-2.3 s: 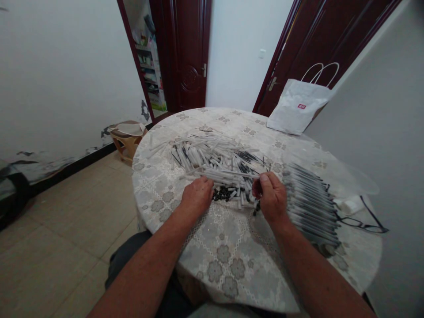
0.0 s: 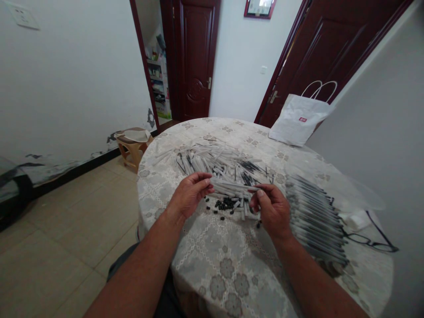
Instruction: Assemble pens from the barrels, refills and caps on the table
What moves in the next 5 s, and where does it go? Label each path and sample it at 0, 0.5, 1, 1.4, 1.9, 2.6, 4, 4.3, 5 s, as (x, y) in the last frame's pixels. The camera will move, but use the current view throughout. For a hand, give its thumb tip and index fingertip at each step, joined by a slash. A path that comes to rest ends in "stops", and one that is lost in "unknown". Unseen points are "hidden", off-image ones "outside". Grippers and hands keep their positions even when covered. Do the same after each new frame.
translucent pen barrel: (233, 186) (226, 187) (223, 189) (223, 188) (251, 202) (314, 218) hidden hidden hidden
translucent pen barrel: hidden hidden hidden hidden hidden hidden (218, 191) (222, 191) (211, 182)
left hand: (213, 181)/(211, 177) (211, 177)/(209, 175) (210, 174)/(212, 176) (212, 175)/(213, 175) (236, 200)/(235, 196) (221, 186)/(220, 184) (222, 186)/(222, 188) (230, 198)/(230, 191) (208, 173)/(208, 177)
right hand: (259, 191)/(255, 189) (240, 200)/(239, 196) (235, 204)/(231, 198) (234, 197)/(233, 203) (259, 208)/(257, 207) (321, 225)/(316, 222) (230, 199)/(229, 197) (230, 201)/(229, 201) (255, 194)/(256, 194)

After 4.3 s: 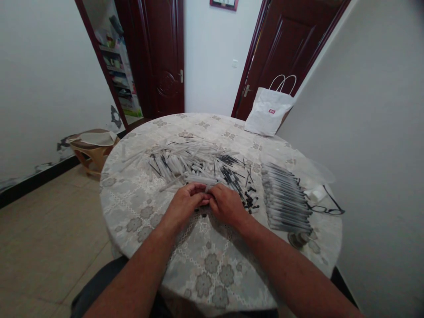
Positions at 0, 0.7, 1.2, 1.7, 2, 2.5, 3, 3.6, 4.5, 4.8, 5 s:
translucent pen barrel: (201, 190) (188, 182) (188, 181) (187, 181) (188, 182) (188, 182) (198, 187) (180, 177) (194, 184) stops
thin black pen refill: hidden hidden (233, 180) (230, 173) (221, 182) (216, 183) hidden hidden hidden hidden hidden
left hand: (209, 196)/(209, 189) (183, 174)/(184, 178) (193, 179)/(192, 183) (194, 181)/(192, 183) (193, 180)/(191, 183) (195, 181)/(193, 183) (206, 187)/(204, 188) (182, 176)/(182, 178) (203, 184)/(201, 183) stops
right hand: (211, 198)/(210, 198) (235, 187)/(236, 187) (236, 189)/(234, 184) (231, 178)/(232, 170) (224, 182)/(225, 180) (221, 185)/(220, 183) (222, 184)/(218, 177) (207, 218)/(208, 217) (213, 190)/(216, 188) stops

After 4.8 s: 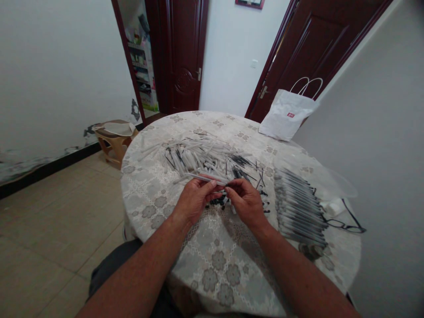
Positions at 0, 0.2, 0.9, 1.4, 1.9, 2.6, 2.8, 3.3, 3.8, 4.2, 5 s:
translucent pen barrel: (209, 180) (211, 181) (212, 182) (216, 180) (217, 179) (236, 171) (242, 169) (246, 173) (225, 184) stops
left hand: (219, 182)/(217, 181) (219, 182)/(217, 181) (223, 184)/(219, 183) (226, 182)/(223, 182) (226, 181)/(223, 181) (232, 193)/(229, 192) (229, 202)/(228, 198) (222, 189)/(225, 185) (204, 170)/(202, 168) (210, 172)/(208, 170) (213, 172)/(212, 172)
right hand: (227, 189)/(228, 186) (228, 188)/(228, 186) (234, 188)/(232, 202) (238, 186)/(234, 195) (235, 186)/(233, 193) (247, 179)/(243, 180) (253, 179)/(250, 179) (258, 185)/(255, 182) (243, 197)/(239, 193) (240, 198)/(237, 193) (240, 194)/(236, 197)

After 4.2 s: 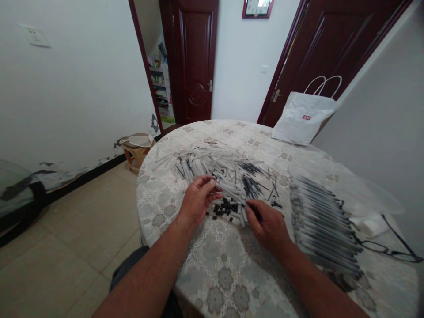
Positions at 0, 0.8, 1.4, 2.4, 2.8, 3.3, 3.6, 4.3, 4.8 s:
translucent pen barrel: (231, 194) (232, 195) (253, 211) (321, 233) hidden hidden hidden hidden hidden
translucent pen barrel: hidden hidden hidden hidden hidden hidden hidden (216, 187) (229, 206)
left hand: (216, 182)/(214, 180) (218, 182)/(218, 182) (243, 204)/(240, 202) (230, 192)/(229, 192) (221, 184)/(220, 185) (214, 183)/(214, 182) (217, 188)/(217, 189) (217, 184)/(216, 186) (236, 206)/(234, 214)
right hand: (248, 209)/(245, 204) (247, 205)/(244, 208) (267, 218)/(264, 217) (334, 239)/(325, 238) (261, 207)/(258, 204) (238, 196)/(237, 193) (239, 197)/(239, 196) (246, 193)/(246, 189) (256, 197)/(256, 200)

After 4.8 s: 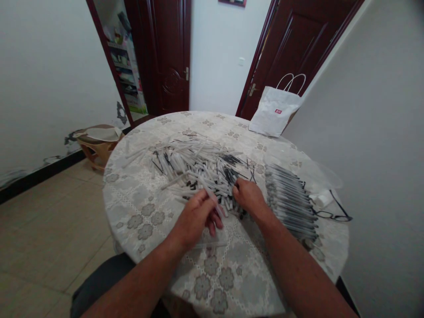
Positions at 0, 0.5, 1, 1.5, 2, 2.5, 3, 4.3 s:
translucent pen barrel: (212, 198) (212, 203) (209, 200) (189, 180) (188, 180) (200, 185) (189, 180) (196, 184)
thin black pen refill: hidden (234, 172) (232, 167) (226, 174) (221, 177) (216, 188) hidden hidden
left hand: (219, 197)/(217, 204) (219, 204)/(218, 210) (216, 199)/(214, 204) (192, 179)/(191, 182) (189, 178)/(187, 181) (204, 185)/(204, 185) (191, 179)/(189, 182) (201, 183)/(200, 184)
right hand: (236, 187)/(236, 189) (238, 179)/(237, 180) (238, 173)/(239, 174) (244, 173)/(245, 171) (239, 175)/(239, 174) (218, 192)/(218, 190) (218, 208)/(214, 211) (214, 191)/(216, 188)

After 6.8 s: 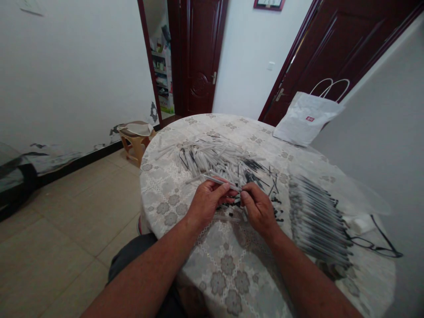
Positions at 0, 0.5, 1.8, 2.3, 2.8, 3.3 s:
translucent pen barrel: (223, 184) (223, 182) (240, 171) (240, 170) (225, 179) (222, 179)
left hand: (231, 185)/(229, 184) (232, 185)/(229, 184) (230, 198)/(231, 198) (230, 195)/(232, 195) (203, 163)/(201, 160) (209, 167)/(206, 163)
right hand: (244, 193)/(242, 198) (243, 193)/(242, 202) (254, 184)/(252, 183) (255, 184)/(253, 183) (243, 192)/(241, 188) (239, 196)/(237, 191)

